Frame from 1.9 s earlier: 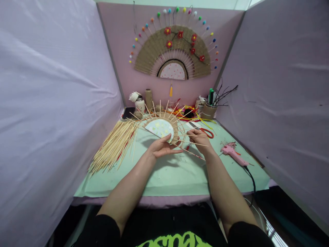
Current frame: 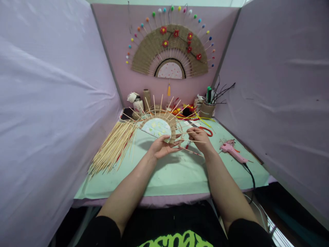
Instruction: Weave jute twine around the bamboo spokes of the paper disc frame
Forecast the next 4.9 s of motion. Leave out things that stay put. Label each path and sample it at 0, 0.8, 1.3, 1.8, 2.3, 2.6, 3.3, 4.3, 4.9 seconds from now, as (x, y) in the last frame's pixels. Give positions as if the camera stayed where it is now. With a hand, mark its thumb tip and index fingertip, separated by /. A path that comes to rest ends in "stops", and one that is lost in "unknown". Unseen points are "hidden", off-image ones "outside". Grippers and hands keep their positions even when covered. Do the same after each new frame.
half-round paper disc frame with bamboo spokes: (160, 127) (159, 125) (166, 128) (167, 129) (166, 129) (165, 128) (162, 127) (171, 131) (163, 121)
jute twine strand: (187, 132) (194, 131) (190, 131) (190, 131) (193, 129) (197, 128) (203, 126) (195, 128) (193, 128)
left hand: (170, 137)/(178, 133) (167, 136)/(177, 134) (170, 141)/(181, 139) (170, 143)/(182, 137) (170, 142)/(181, 136) (168, 141)/(177, 134) (166, 139)/(174, 133) (172, 147)/(184, 141) (164, 134)/(168, 136)
right hand: (187, 130)/(188, 133) (198, 127)/(199, 126) (192, 128)/(192, 129) (190, 128)/(190, 130) (197, 125)/(196, 127) (200, 124)/(201, 128) (208, 122)/(207, 124) (196, 125)/(197, 128) (196, 126)/(196, 129)

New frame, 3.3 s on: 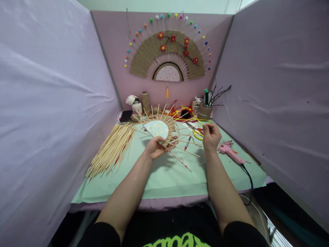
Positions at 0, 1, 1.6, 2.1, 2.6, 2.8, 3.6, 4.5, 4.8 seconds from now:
half-round paper disc frame with bamboo spokes: (160, 129) (169, 133) (161, 124) (150, 129) (152, 131) (154, 134) (162, 140) (160, 136) (156, 134)
jute twine strand: (200, 128) (192, 130) (191, 130) (183, 136) (182, 137) (181, 137) (182, 137) (185, 135) (187, 133)
left hand: (164, 141)/(172, 135) (170, 149)/(182, 143) (162, 136)/(166, 138) (149, 140)/(151, 141) (148, 143)/(152, 146) (149, 144)/(155, 147) (158, 150)/(163, 154) (154, 143)/(160, 150) (150, 141)/(157, 146)
right hand: (205, 124)/(204, 126) (194, 127)/(194, 130) (193, 128)/(194, 131) (185, 134)/(188, 136) (185, 137)/(184, 137) (184, 137)/(183, 138) (183, 132)/(185, 136) (188, 133)/(190, 133) (191, 129)/(192, 130)

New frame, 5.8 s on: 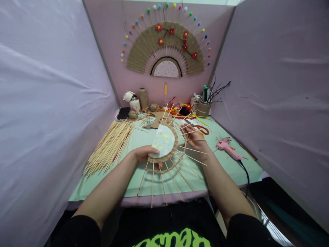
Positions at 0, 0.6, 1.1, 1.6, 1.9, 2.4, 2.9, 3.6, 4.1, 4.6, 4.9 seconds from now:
half-round paper disc frame with bamboo spokes: (165, 142) (161, 147) (158, 150) (158, 151) (158, 152) (159, 155) (158, 153) (153, 157) stops
jute twine strand: (181, 130) (175, 133) (181, 128) (191, 128) (190, 127) (178, 130) (164, 126) (162, 132) (164, 129) (172, 114) (166, 111)
left hand: (159, 154)/(167, 157) (156, 137)/(165, 139) (157, 140)/(164, 143) (157, 141)/(164, 144) (158, 142)/(164, 145) (160, 145)/(163, 149) (156, 143)/(160, 144) (152, 134)/(158, 133) (152, 138)/(158, 128) stops
right hand: (184, 127)/(186, 124) (179, 131)/(179, 128) (184, 127)/(186, 124) (196, 122)/(198, 121) (197, 121)/(198, 121) (179, 129)/(180, 127) (160, 126)/(162, 126) (157, 133)/(159, 131) (161, 128)/(163, 127) (176, 110)/(176, 107) (168, 109)/(170, 105)

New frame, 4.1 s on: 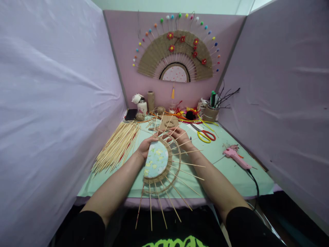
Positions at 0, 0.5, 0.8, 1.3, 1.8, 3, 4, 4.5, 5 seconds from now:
jute twine strand: (171, 132) (180, 118) (173, 115) (160, 127) (156, 129) (168, 119) (162, 120) (163, 133) (162, 133)
left hand: (159, 140)/(165, 130) (158, 141)/(164, 131) (159, 141)/(164, 131) (158, 140)/(165, 131) (157, 135)/(165, 134) (161, 135)/(166, 130) (162, 136)/(169, 131) (162, 134)/(169, 132) (160, 132)/(168, 135)
right hand: (168, 131)/(170, 130) (184, 114)/(184, 111) (176, 112)/(178, 108) (161, 128)/(160, 122) (157, 130)/(155, 125) (171, 116)/(171, 113) (166, 115)/(163, 112) (159, 130)/(157, 133) (159, 133)/(157, 136)

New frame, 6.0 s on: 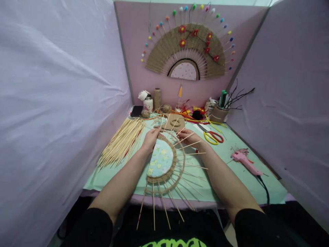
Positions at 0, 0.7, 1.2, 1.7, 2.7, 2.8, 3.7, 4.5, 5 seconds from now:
jute twine strand: (177, 134) (179, 130) (184, 125) (174, 111) (183, 136) (183, 136) (182, 134) (186, 124) (188, 130)
right hand: (177, 134)/(177, 133) (177, 131)/(178, 131) (184, 124)/(185, 123) (176, 109)/(177, 107) (184, 138)/(184, 137) (184, 139)/(183, 140) (184, 135)/(184, 136) (185, 119)/(187, 122) (189, 127)/(189, 129)

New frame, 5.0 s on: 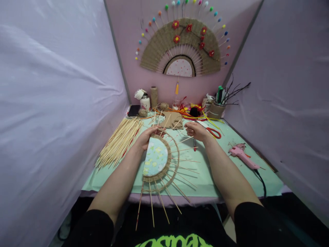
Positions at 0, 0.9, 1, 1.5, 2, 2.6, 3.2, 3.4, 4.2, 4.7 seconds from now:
half-round paper disc frame with bamboo spokes: (158, 158) (158, 158) (158, 157) (157, 158) (156, 154) (156, 151) (156, 150) (157, 149) (156, 146) (156, 144)
jute twine strand: (185, 127) (179, 141) (179, 141) (180, 139) (189, 123) (188, 122) (185, 124) (182, 129) (178, 130) (178, 132)
left hand: (159, 128)/(160, 127) (155, 132)/(162, 122) (156, 132)/(163, 121) (156, 135)/(165, 122) (154, 133)/(161, 122) (152, 131)/(158, 119) (151, 130)/(156, 119) (150, 129)/(155, 117) (146, 127)/(151, 117) (148, 129)/(153, 126)
right hand: (185, 124)/(186, 127) (181, 146)/(179, 146) (181, 146)/(179, 146) (184, 144)/(181, 143) (193, 120)/(192, 121) (192, 119)/(189, 121) (191, 118)/(187, 123) (189, 118)/(182, 128) (187, 117)/(179, 128) (180, 128)/(176, 128)

